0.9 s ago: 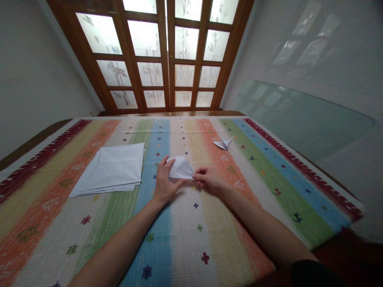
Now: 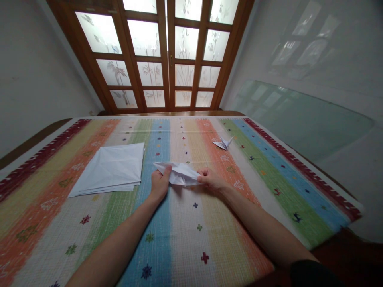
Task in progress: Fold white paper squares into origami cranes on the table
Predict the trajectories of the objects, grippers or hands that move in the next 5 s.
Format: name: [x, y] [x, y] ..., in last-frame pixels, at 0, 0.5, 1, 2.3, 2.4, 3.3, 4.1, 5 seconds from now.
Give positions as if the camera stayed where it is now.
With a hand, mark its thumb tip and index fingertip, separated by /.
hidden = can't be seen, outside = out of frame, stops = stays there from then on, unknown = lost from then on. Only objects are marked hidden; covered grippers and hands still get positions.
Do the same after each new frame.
white origami paper sheet: [180, 174] [180, 179] [179, 182] [193, 180] [194, 180] [195, 176] [189, 169] [191, 179]
left hand: [173, 166]/[173, 174] [178, 171]/[176, 180] [182, 174]/[178, 180] [182, 180]/[198, 173] [180, 179]/[199, 176] [187, 199]/[188, 176] [172, 163]/[171, 161] [191, 194]/[190, 176]
right hand: [195, 180]/[204, 181] [187, 182]/[182, 175] [187, 184]/[181, 178] [200, 168]/[204, 176] [200, 170]/[205, 176] [207, 172]/[210, 174] [205, 170]/[197, 168] [196, 169]/[198, 152]

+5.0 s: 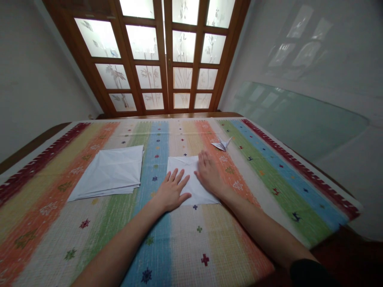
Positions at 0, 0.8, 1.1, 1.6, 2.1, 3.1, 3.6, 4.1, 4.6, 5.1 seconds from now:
white origami paper sheet: [190, 180] [191, 181] [190, 180] [191, 181] [192, 180] [120, 167] [119, 168] [115, 168] stops
white origami crane: [221, 145] [221, 145] [221, 145] [221, 145] [221, 145] [221, 145] [212, 147] [181, 167] [177, 171] [180, 171]
left hand: [190, 196]/[189, 178] [185, 176]/[184, 162] [193, 215]/[198, 189] [191, 216]/[196, 194] [186, 196]/[191, 184] [107, 161]/[97, 165] [136, 172]/[135, 163] [182, 166]/[180, 162] [183, 172]/[177, 170] [183, 174]/[174, 169]
right hand: [195, 171]/[197, 154] [206, 222]/[199, 193] [204, 218]/[201, 188] [198, 173]/[202, 160] [202, 160]/[201, 157] [223, 145]/[235, 139] [214, 146]/[215, 147] [185, 170]/[186, 168] [181, 180]/[185, 177] [190, 172]/[189, 172]

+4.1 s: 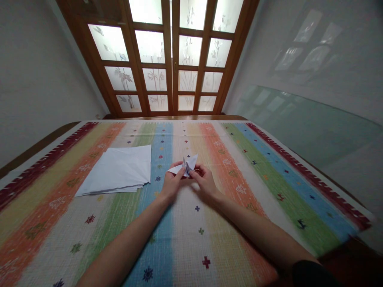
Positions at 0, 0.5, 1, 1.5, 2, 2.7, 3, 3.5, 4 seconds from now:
white origami crane: [185, 167] [182, 172] [185, 171] [189, 170] [190, 172] [189, 169] [188, 171] [190, 174] [188, 179]
left hand: [186, 167]/[183, 163] [187, 173]/[180, 171] [186, 175]/[177, 170] [192, 181]/[188, 177] [186, 177]/[189, 176] [187, 177]/[183, 178] [184, 172]/[181, 172] [187, 180]/[182, 164] [189, 183]/[185, 166]
right hand: [189, 171]/[189, 169] [184, 181]/[188, 179] [194, 173]/[192, 173] [190, 179]/[196, 177] [188, 181]/[192, 175] [189, 177]/[193, 177] [191, 175]/[191, 174] [190, 176]/[194, 175] [188, 179]/[189, 179]

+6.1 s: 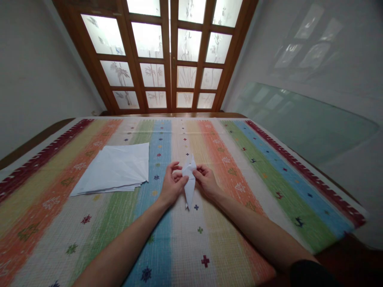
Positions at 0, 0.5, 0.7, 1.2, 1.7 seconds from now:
left hand: [188, 177]/[180, 164] [183, 173]/[178, 164] [184, 176]/[186, 171] [188, 178]/[184, 174] [183, 174]/[184, 170]
right hand: [193, 171]/[193, 170] [192, 173]/[191, 169] [191, 175]/[190, 169] [187, 180]/[190, 168] [192, 176]/[191, 165]

